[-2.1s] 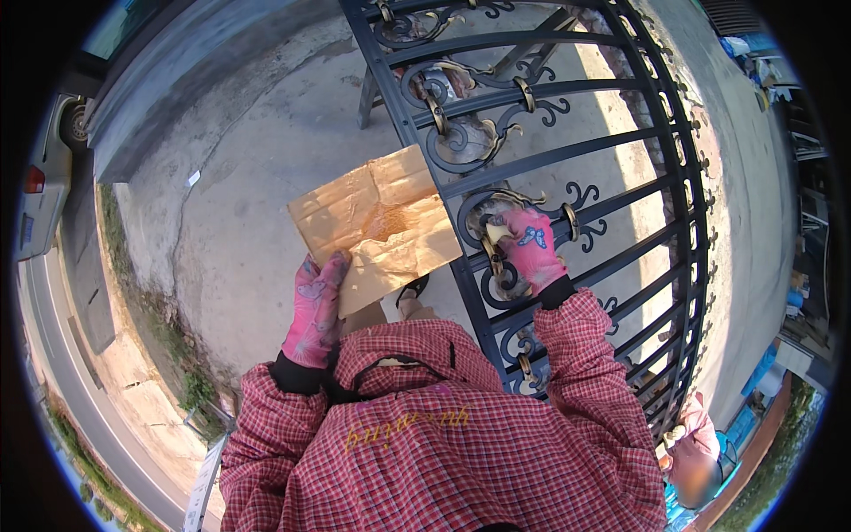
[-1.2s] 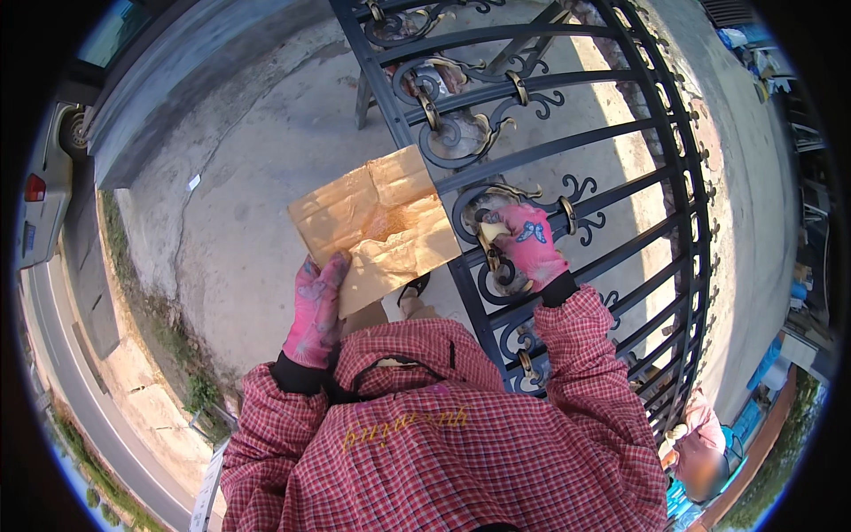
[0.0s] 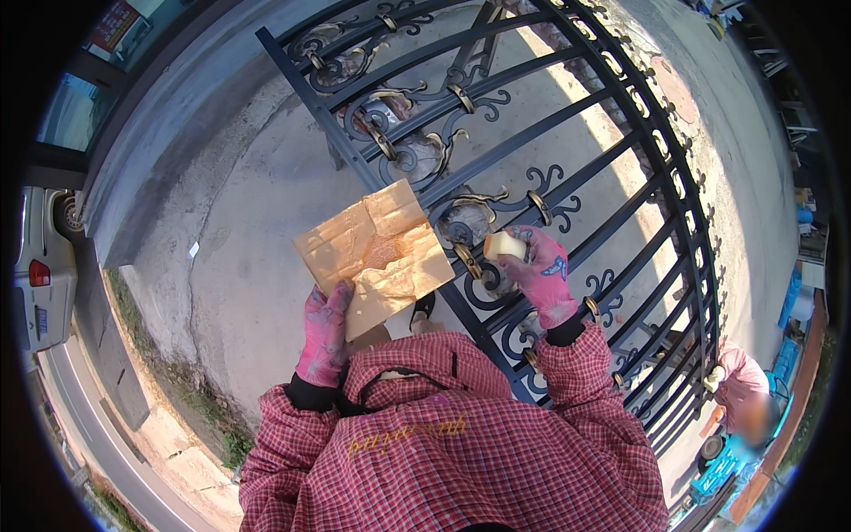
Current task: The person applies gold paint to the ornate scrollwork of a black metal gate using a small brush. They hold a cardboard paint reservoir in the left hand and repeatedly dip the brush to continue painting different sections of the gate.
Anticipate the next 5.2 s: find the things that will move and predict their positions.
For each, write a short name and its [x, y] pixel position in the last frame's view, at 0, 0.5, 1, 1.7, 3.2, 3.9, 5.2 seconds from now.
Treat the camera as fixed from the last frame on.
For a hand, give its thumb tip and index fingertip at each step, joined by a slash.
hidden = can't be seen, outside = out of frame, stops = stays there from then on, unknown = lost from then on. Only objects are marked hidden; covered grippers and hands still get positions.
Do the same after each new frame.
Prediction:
gold-painted cardboard palette: [375, 257] [397, 227] [378, 218] [349, 239] [361, 248] [391, 225] [437, 131]
small pale yellow sponge brush: [504, 246] [447, 226] [558, 201] [535, 187] [548, 218] [570, 219] [547, 240]
left hand: [346, 280]/[351, 268] [363, 239]/[373, 232] [343, 234]/[350, 225] [321, 267]/[324, 257] [333, 275]/[335, 266] [358, 243]/[361, 234] [406, 116]/[408, 114]
right hand: [507, 258]/[514, 231] [455, 242]/[455, 210] [556, 216]/[555, 190] [541, 194]/[532, 181] [558, 220]/[549, 209] [567, 230]/[576, 204] [544, 237]/[559, 244]

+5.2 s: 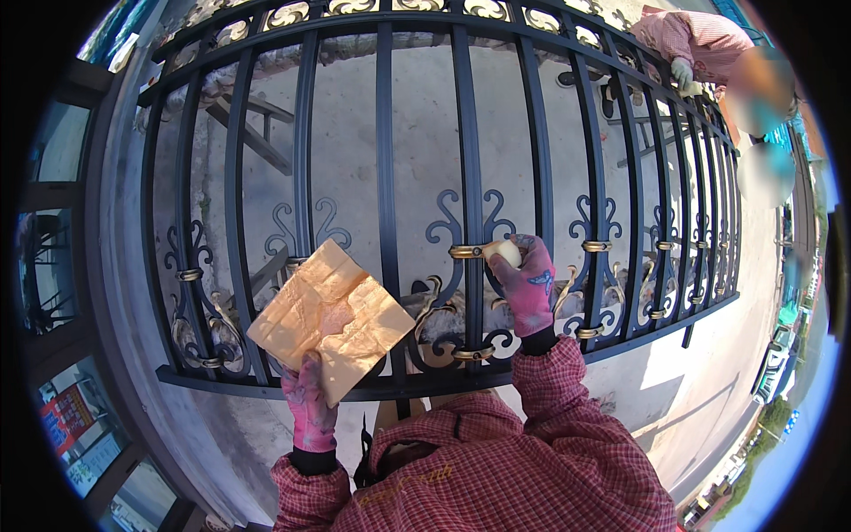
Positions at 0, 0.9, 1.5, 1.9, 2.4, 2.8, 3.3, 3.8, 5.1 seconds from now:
gold-painted cardboard palette: [330, 321] [340, 303] [329, 319] [319, 327] [284, 318] [283, 280] [282, 263] [290, 262] [336, 292]
small pale yellow sponge brush: [503, 254] [506, 258] [511, 253] [513, 255] [506, 244] [478, 247] [470, 251] [508, 253] [538, 264]
left hand: [305, 360]/[300, 338] [312, 338]/[307, 316] [304, 357]/[299, 336] [292, 362]/[289, 341] [257, 360]/[254, 334] [248, 312]/[254, 293] [247, 290]/[250, 270] [254, 285]/[259, 269] [297, 316]/[301, 293]
right hand: [498, 258]/[514, 242] [501, 261]/[518, 249] [505, 256]/[519, 239] [505, 258]/[519, 241] [498, 250]/[516, 235] [475, 250]/[488, 238] [470, 253]/[485, 241] [501, 255]/[517, 247] [537, 275]/[544, 255]

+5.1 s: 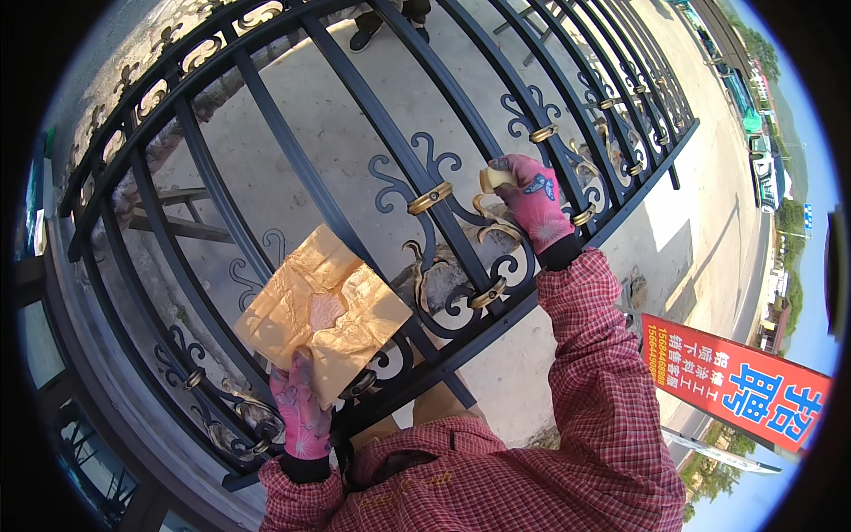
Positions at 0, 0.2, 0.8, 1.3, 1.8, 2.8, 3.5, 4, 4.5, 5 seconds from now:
gold-painted cardboard palette: [322, 314] [335, 313] [381, 317] [349, 314] [342, 311] [328, 317] [336, 326] [393, 357] [393, 396] [390, 458]
small pale yellow sponge brush: [496, 180] [525, 203] [449, 312] [529, 281] [516, 276] [491, 301] [504, 292] [444, 338] [456, 343] [402, 235]
left hand: [299, 358]/[292, 335] [309, 353]/[302, 332] [359, 356]/[354, 334] [320, 349]/[319, 331] [314, 347]/[307, 327] [301, 357]/[295, 336] [313, 366]/[308, 346] [385, 393]/[377, 376] [391, 431]/[377, 416] [408, 485]/[396, 472]
right hand: [501, 191]/[496, 169] [525, 214]/[529, 188] [455, 330]/[456, 297] [527, 288]/[534, 265] [513, 281]/[519, 265] [489, 304]/[502, 289] [501, 303]/[512, 282] [456, 347]/[437, 332] [471, 346]/[453, 332] [412, 229]/[390, 229]

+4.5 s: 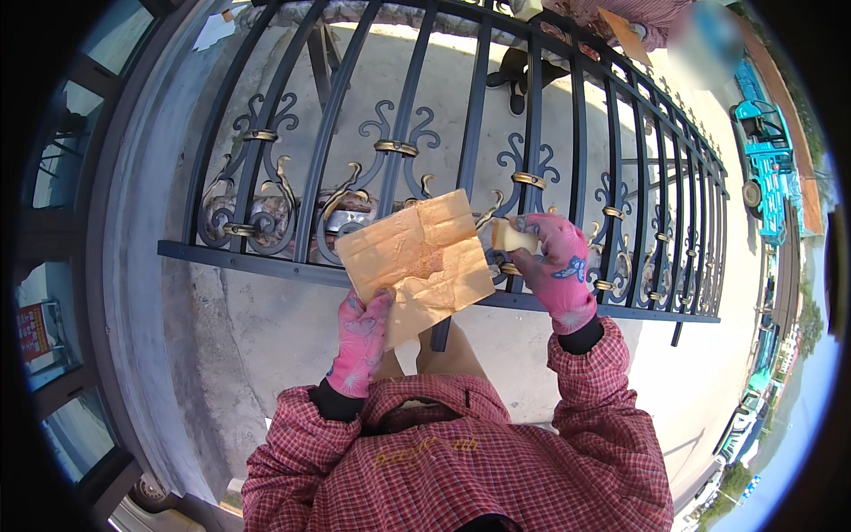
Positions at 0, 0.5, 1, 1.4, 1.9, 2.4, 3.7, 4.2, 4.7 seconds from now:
gold-painted cardboard palette: [415, 265] [346, 330] [362, 363] [363, 368] [367, 372] [370, 375] [385, 364] [396, 359] [430, 327]
small pale yellow sponge brush: [512, 238] [497, 188] [493, 187] [490, 186] [488, 197] [488, 195] [478, 233] [478, 233] [470, 289]
left hand: [384, 294]/[383, 274] [338, 368]/[333, 354] [369, 406]/[358, 393] [368, 412]/[357, 399] [374, 413]/[365, 401] [379, 413]/[371, 404] [391, 405]/[383, 392] [400, 397]/[393, 383] [430, 362]/[420, 347]
right hand: [517, 252]/[520, 224] [505, 191]/[494, 178] [502, 182]/[489, 178] [501, 185]/[484, 182] [496, 196]/[481, 189] [496, 192]/[481, 188] [484, 234]/[479, 218] [485, 232]/[483, 215] [487, 292]/[466, 274]

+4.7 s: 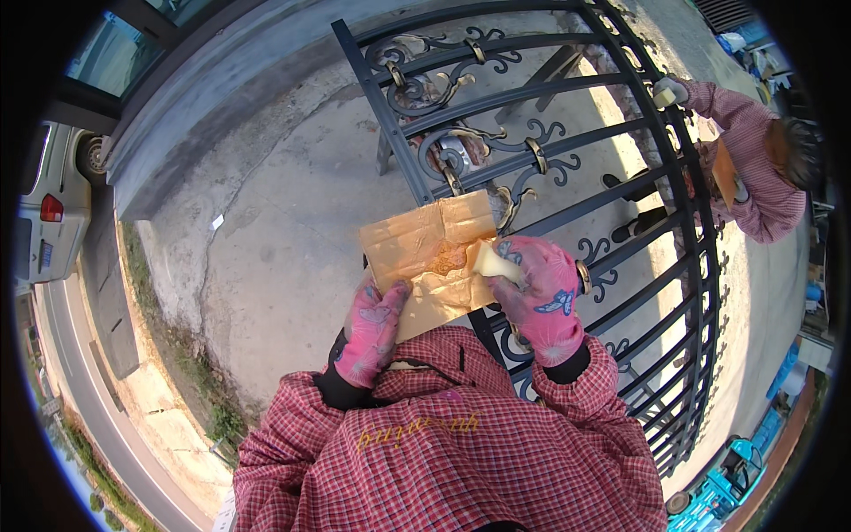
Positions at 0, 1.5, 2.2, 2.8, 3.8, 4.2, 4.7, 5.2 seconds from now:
gold-painted cardboard palette: [431, 262] [396, 250] [399, 251] [401, 253] [400, 247] [422, 236] [409, 206] [358, 202]
small pale yellow sponge brush: [495, 262] [542, 264] [537, 283] [546, 267] [560, 252] [523, 225] [473, 208] [536, 198]
left hand: [402, 281]/[406, 267] [365, 275]/[368, 265] [367, 274]/[370, 265] [368, 274]/[371, 265] [368, 269]/[372, 258] [387, 252]/[393, 242] [375, 217]/[385, 207] [324, 221]/[331, 215]
right hand: [500, 279]/[506, 248] [542, 272]/[546, 257] [548, 283]/[540, 273] [546, 276]/[544, 260] [572, 256]/[565, 241] [520, 243]/[533, 213] [482, 221]/[485, 186] [539, 208]/[545, 189]

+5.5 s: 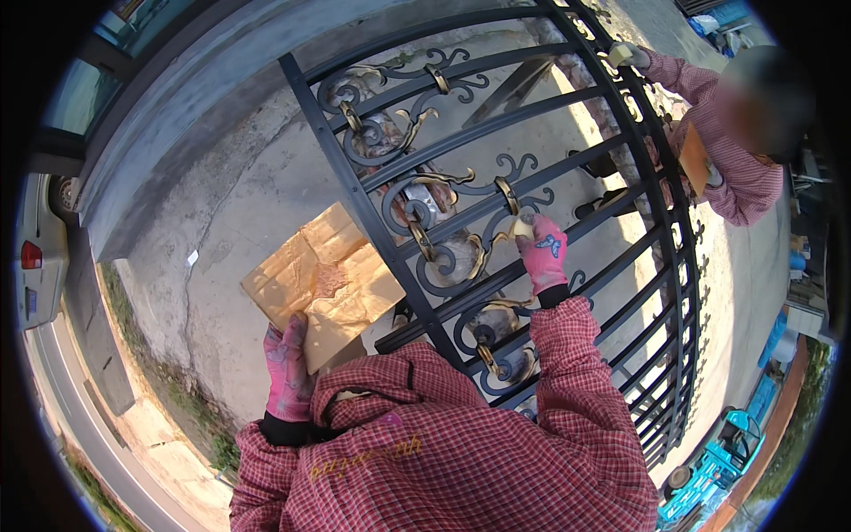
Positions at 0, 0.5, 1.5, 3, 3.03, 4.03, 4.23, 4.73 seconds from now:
gold-painted cardboard palette: [323, 283] [322, 288] [323, 288] [326, 286] [326, 287] [356, 288] [368, 290] [351, 286]
small pale yellow sponge brush: [521, 230] [524, 233] [510, 244] [483, 259] [478, 266] [475, 246] [417, 277] [502, 225]
left hand: [295, 314]/[299, 301] [292, 318]/[297, 305] [294, 317]/[300, 308] [298, 316]/[304, 306] [298, 316]/[304, 306] [327, 314]/[331, 300] [339, 316]/[347, 304] [325, 315]/[329, 301]
right hand: [514, 241]/[519, 221] [516, 245]/[521, 226] [511, 256]/[511, 239] [486, 271]/[482, 254] [484, 272]/[479, 256] [473, 262]/[477, 233] [429, 291]/[421, 262] [498, 247]/[494, 221]

